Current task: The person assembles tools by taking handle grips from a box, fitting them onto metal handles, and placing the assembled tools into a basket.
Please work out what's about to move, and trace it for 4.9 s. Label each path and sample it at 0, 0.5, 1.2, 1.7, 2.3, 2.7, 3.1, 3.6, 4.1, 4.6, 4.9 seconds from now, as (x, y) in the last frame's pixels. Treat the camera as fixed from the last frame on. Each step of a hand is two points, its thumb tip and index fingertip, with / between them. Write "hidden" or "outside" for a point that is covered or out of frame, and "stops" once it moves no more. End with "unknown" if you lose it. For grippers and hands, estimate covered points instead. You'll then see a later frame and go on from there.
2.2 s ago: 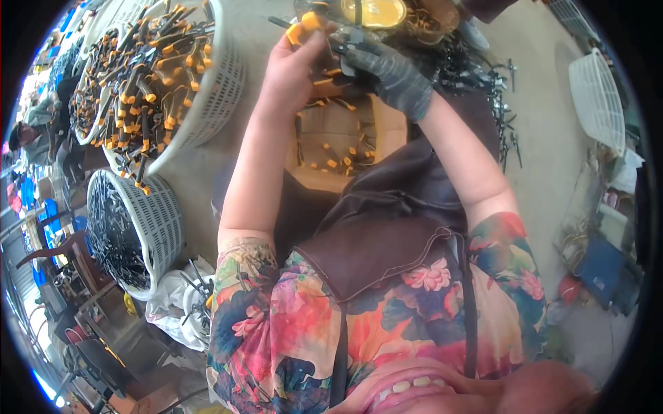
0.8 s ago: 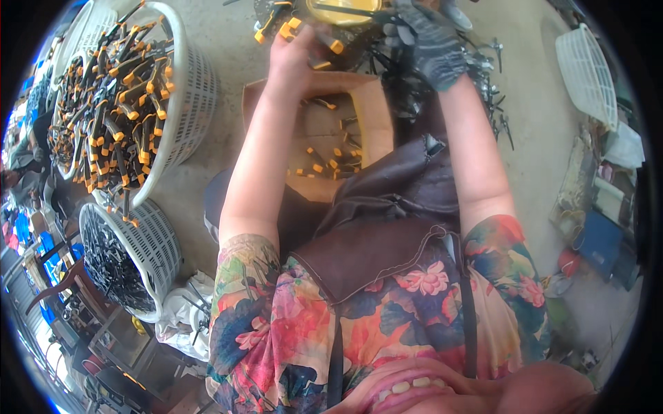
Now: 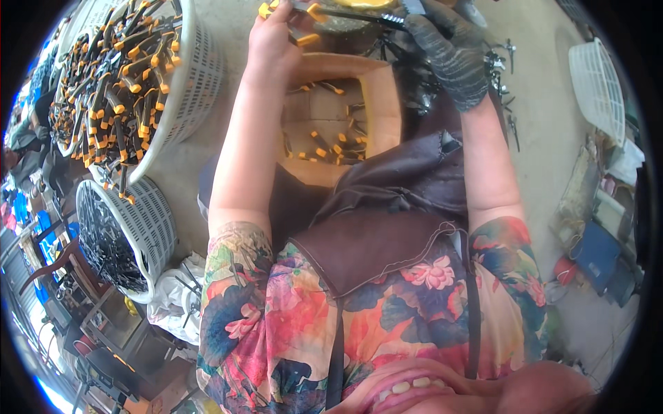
metal snips with black handles: (404, 18) (374, 23) (394, 156) (399, 150) (384, 136) (367, 135) (377, 165) (382, 142) (378, 134) (372, 50) outside
pair of black and orange handle grips: (290, 17) (310, 29) (329, 176) (348, 170) (329, 153) (317, 158) (329, 170) (342, 160) (322, 146) (321, 89) (241, 39)
left hand: (285, 1)/outside (310, 14)/(310, 11) (331, 176)/(327, 176) (349, 169)/(342, 168) (328, 158)/(317, 148) (317, 165)/(311, 163) (333, 178)/(329, 180) (344, 161)/(334, 162) (325, 146)/(324, 150) (321, 88)/(315, 86) (235, 13)/(254, 16)
right hand: (415, 9)/(407, 1) (380, 14)/(376, 7) (399, 167)/(390, 155) (398, 166)/(394, 155) (389, 127)/(389, 134) (381, 134)/(379, 139) (377, 177)/(371, 168) (380, 149)/(377, 151) (387, 122)/(377, 115) (377, 65)/(373, 8) outside

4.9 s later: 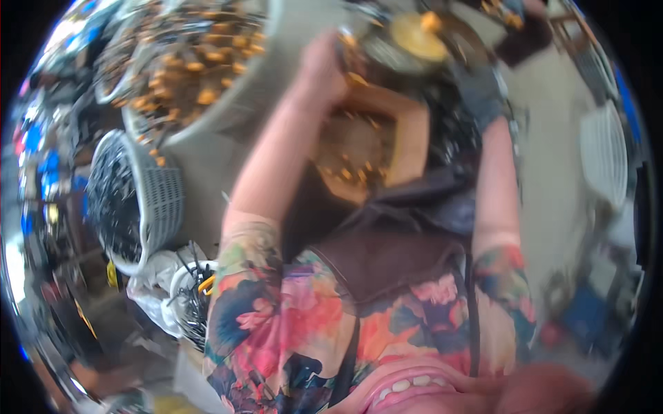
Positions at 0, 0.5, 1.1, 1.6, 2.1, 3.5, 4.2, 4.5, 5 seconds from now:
metal snips with black handles: (458, 62) (479, 69) (470, 72) (471, 75) (464, 78) (411, 164) (182, 50) hidden hidden
pair of black and orange handle grips: (348, 54) (389, 61) (406, 63) (389, 48) (385, 48) (380, 175) hidden hidden hidden
left hand: (352, 32)/(365, 42) (385, 47)/(394, 50) (406, 53)/(408, 52) (377, 36)/(388, 36) (378, 35)/(385, 35) (372, 176)/(368, 179) (184, 81)/(187, 89) (174, 47)/(166, 52) (344, 166)/(337, 168)
right hand: (458, 63)/(464, 41) (480, 68)/(477, 58) (480, 63)/(470, 64) (479, 76)/(473, 66) (468, 80)/(466, 65) (418, 181)/(416, 178) (452, 149)/(439, 137) (452, 124)/(447, 102) (494, 121)/(487, 108)

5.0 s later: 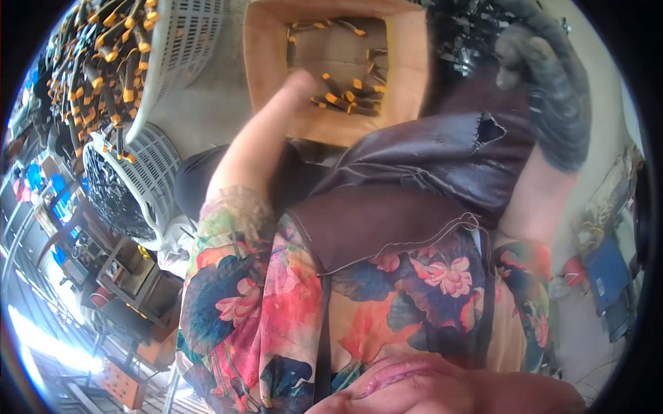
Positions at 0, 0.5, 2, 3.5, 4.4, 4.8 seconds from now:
pair of black and orange handle grips: hidden hidden (255, 27) outside outside outside
left hand: (320, 83)/(313, 87) (328, 81)/(319, 90) (269, 29)/(272, 24) outside outside outside
right hand: (523, 33)/(504, 1) (559, 75)/(537, 26) (488, 12)/(488, 7) unknown

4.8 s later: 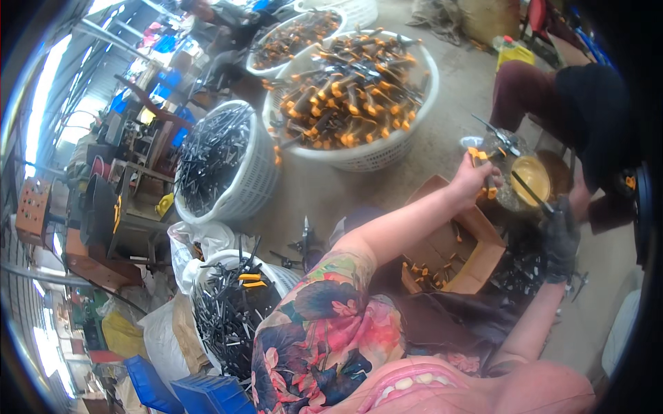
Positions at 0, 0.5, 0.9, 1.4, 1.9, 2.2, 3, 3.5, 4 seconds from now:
metal snips with black handles: (546, 205) (549, 198) (541, 193) (541, 197) (538, 206) (535, 204) (527, 186) (536, 191) (549, 198)
pair of black and orange handle grips: (484, 168) (478, 169) (488, 179) (487, 176) (475, 164) (475, 164) (468, 167) (481, 172) (493, 206)
left hand: (490, 163)/(483, 150) (484, 164)/(483, 155) (495, 175)/(497, 166) (493, 171)/(496, 164) (475, 148)/(488, 155) (475, 148)/(486, 153) (477, 159)/(476, 155) (500, 183)/(487, 160) (498, 207)/(497, 208)
right hand: (557, 212)/(559, 198) (559, 200)/(562, 188) (545, 192)/(547, 181) (558, 200)/(552, 197) (550, 205)/(551, 193) (543, 205)/(544, 194) (535, 194)/(541, 175) (537, 189)/(543, 178) (553, 200)/(556, 193)

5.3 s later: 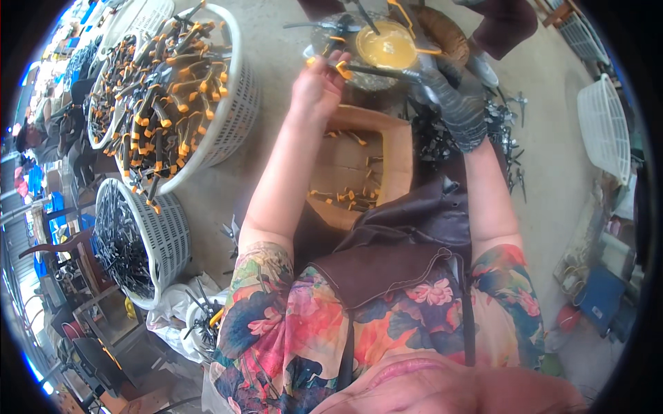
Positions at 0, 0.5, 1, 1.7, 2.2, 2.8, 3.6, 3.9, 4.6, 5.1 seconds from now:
metal snips with black handles: (416, 75) (397, 78) (388, 190) (400, 192) (194, 122) (146, 103) hidden hidden hidden hidden
pair of black and orange handle grips: (329, 66) (357, 81) (353, 197) (375, 202) hidden hidden hidden hidden hidden hidden
left hand: (314, 56)/(331, 54) (356, 70)/(344, 68) (345, 199)/(343, 189) (370, 201)/(365, 198) (219, 151)/(220, 154) (192, 96)/(187, 88) (334, 178)/(331, 177) (351, 198)/(343, 180) (322, 173)/(303, 156) (323, 153)/(318, 134)
right hand: (428, 69)/(421, 58) (404, 80)/(398, 72) (398, 203)/(397, 199) (405, 192)/(401, 191) (427, 150)/(412, 143) (414, 144)/(400, 135) (463, 151)/(456, 135) (463, 153)/(455, 135) (464, 158)/(455, 137) (458, 162)/(451, 140)

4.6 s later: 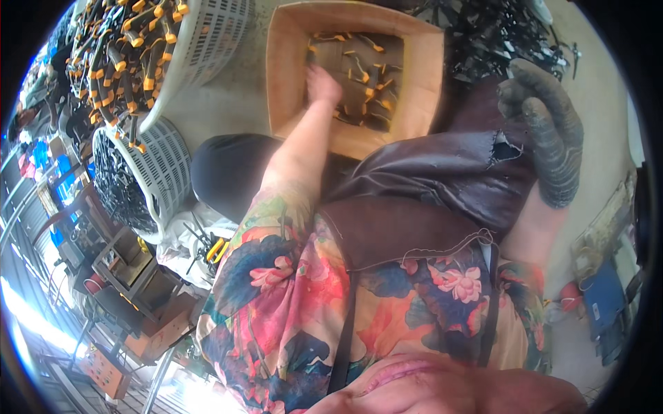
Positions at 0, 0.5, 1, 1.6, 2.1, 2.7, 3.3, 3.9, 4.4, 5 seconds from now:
pair of black and orange handle grips: hidden hidden hidden hidden hidden hidden hidden (314, 68) (346, 75) (325, 22)
left hand: (333, 80)/(310, 62) (335, 57)/(329, 36) (353, 73)/(361, 55) (356, 60)/(358, 47) (346, 47)/(335, 41) (376, 63)/(381, 47) (366, 75)/(357, 56) (322, 63)/(323, 67) (348, 81)/(343, 72) (328, 18)/(334, 12)
right hand: (532, 101)/(520, 66) (524, 104)/(514, 67) (536, 113)/(527, 71) (546, 117)/(531, 76) (543, 120)/(527, 77) (548, 129)/(533, 84) (548, 137)/(537, 92) (561, 142)/(549, 94) (621, 161)/(619, 150) (487, 48)/(487, 47)

